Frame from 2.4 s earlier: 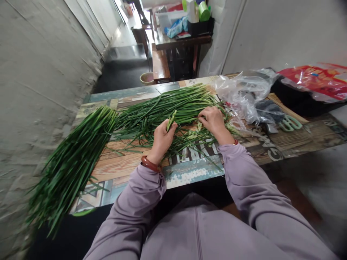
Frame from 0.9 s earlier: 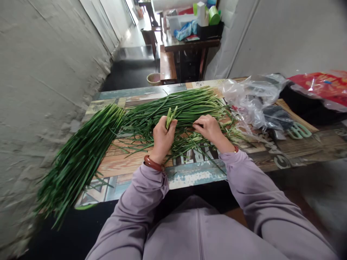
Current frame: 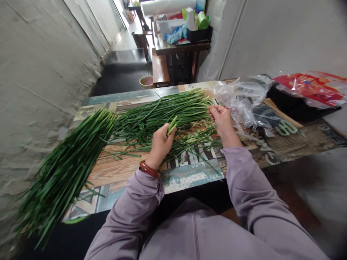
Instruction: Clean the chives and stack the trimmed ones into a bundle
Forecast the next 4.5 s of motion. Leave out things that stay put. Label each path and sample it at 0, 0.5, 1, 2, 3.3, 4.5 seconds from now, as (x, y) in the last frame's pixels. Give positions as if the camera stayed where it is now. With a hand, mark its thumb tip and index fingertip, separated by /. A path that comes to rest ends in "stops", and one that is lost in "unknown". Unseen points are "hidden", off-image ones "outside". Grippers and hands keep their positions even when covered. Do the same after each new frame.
bunch of trimmed chives: (171, 127) (173, 128) (171, 127) (181, 135) (175, 128) (170, 127)
left hand: (175, 129)/(173, 136) (178, 130)/(172, 136) (175, 128)/(173, 134) (181, 138)/(184, 135) (176, 130)/(180, 127) (173, 128)/(173, 129)
right hand: (207, 107)/(205, 109) (201, 120)/(200, 117) (192, 121)/(190, 124) (185, 128)/(186, 129) (190, 127)/(187, 127) (196, 121)/(194, 123)

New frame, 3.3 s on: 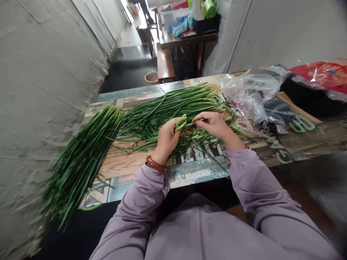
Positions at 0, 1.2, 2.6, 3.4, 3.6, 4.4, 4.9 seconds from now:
bunch of trimmed chives: (180, 123) (176, 123) (174, 121) (188, 130) (185, 125) (182, 123) (180, 125)
left hand: (181, 126)/(185, 123) (178, 123)/(179, 125) (178, 122)/(176, 127) (185, 132)/(188, 130) (184, 128)/(184, 129) (183, 126)/(180, 129) (184, 126)/(181, 130)
right hand: (195, 122)/(192, 123) (202, 116)/(200, 118) (205, 113)/(203, 114) (193, 127)/(191, 127) (194, 127)/(190, 120) (194, 119)/(193, 117) (187, 125)/(189, 120)

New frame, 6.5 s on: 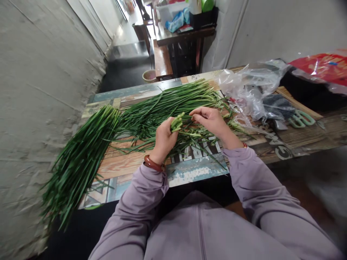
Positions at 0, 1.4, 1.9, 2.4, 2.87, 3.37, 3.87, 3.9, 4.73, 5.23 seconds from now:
bunch of trimmed chives: (177, 123) (177, 123) (177, 124) (178, 125) (181, 126) (184, 128) (178, 124) (178, 124) (186, 129) (177, 124)
left hand: (179, 126)/(179, 128) (177, 126)/(178, 128) (178, 126)/(177, 129) (178, 126)/(179, 126) (181, 129)/(183, 130) (181, 131)/(185, 129) (181, 125)/(181, 130) (181, 125)/(180, 130) (182, 133)/(186, 127) (178, 126)/(177, 130)
right hand: (191, 118)/(189, 118) (205, 105)/(203, 111) (198, 117)/(201, 119) (194, 115)/(194, 115) (189, 116)/(190, 123) (192, 112)/(192, 119) (209, 107)/(207, 104) (208, 107)/(206, 106) (187, 119)/(194, 127) (206, 101)/(204, 109)

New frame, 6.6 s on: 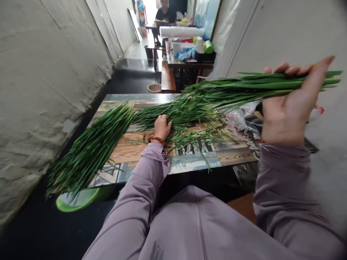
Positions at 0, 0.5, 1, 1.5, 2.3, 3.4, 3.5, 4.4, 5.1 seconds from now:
bunch of trimmed chives: (260, 86) (214, 103) (175, 96) (126, 87) (102, 103) hidden hidden hidden hidden
left hand: (170, 123)/(169, 119) (184, 110)/(180, 91) unknown
right hand: (318, 64)/(297, 80) (258, 66)/(237, 85) (211, 64)/(205, 63) (177, 135)/(172, 132) (179, 141)/(176, 137) (177, 140)/(174, 137) (177, 140)/(174, 136) (175, 139)/(174, 136) (186, 129)/(182, 128)

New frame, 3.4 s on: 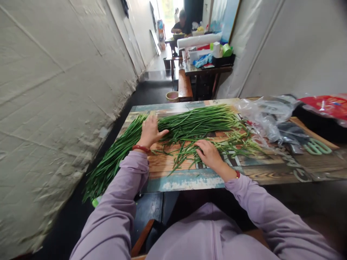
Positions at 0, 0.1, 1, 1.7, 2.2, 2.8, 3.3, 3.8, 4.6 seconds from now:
left hand: (167, 131)/(157, 115) (180, 128)/(171, 112) (193, 120)/(187, 113) (207, 134)/(209, 126) (219, 155)/(218, 148) (204, 134)/(206, 135) (215, 132)/(217, 127) (211, 134)/(211, 136) (195, 122)/(193, 119)
right hand: (198, 150)/(194, 146) (197, 149)/(194, 145) (195, 149)/(194, 145) (207, 138)/(202, 136) (235, 143)/(231, 142) (226, 126)/(224, 126) (217, 135)/(212, 133) (220, 131)/(218, 128) (227, 120)/(225, 122)

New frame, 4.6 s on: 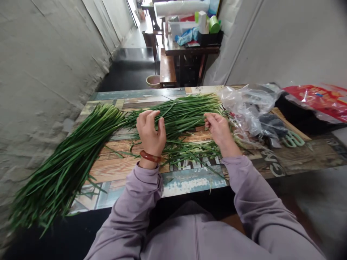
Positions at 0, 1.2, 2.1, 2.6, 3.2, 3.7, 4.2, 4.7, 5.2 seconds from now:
small bunch of chive stalks: hidden (179, 128) (182, 130) (181, 130) (184, 131) (186, 129) (188, 130) (186, 129) (187, 132)
left hand: (163, 120)/(163, 114) (182, 131)/(180, 134) (185, 131)/(186, 134) (184, 131)/(182, 138) (184, 132)/(182, 139) (183, 131)/(182, 134) (185, 132)/(184, 135) (182, 131)/(182, 132) (186, 134)/(185, 138)
right hand: (205, 115)/(203, 117) (210, 114)/(207, 120) (191, 128)/(192, 135) (200, 121)/(195, 125) (192, 128)/(194, 135) (203, 116)/(202, 125) (197, 121)/(196, 126) (195, 132)/(196, 128) (196, 125)/(194, 128)

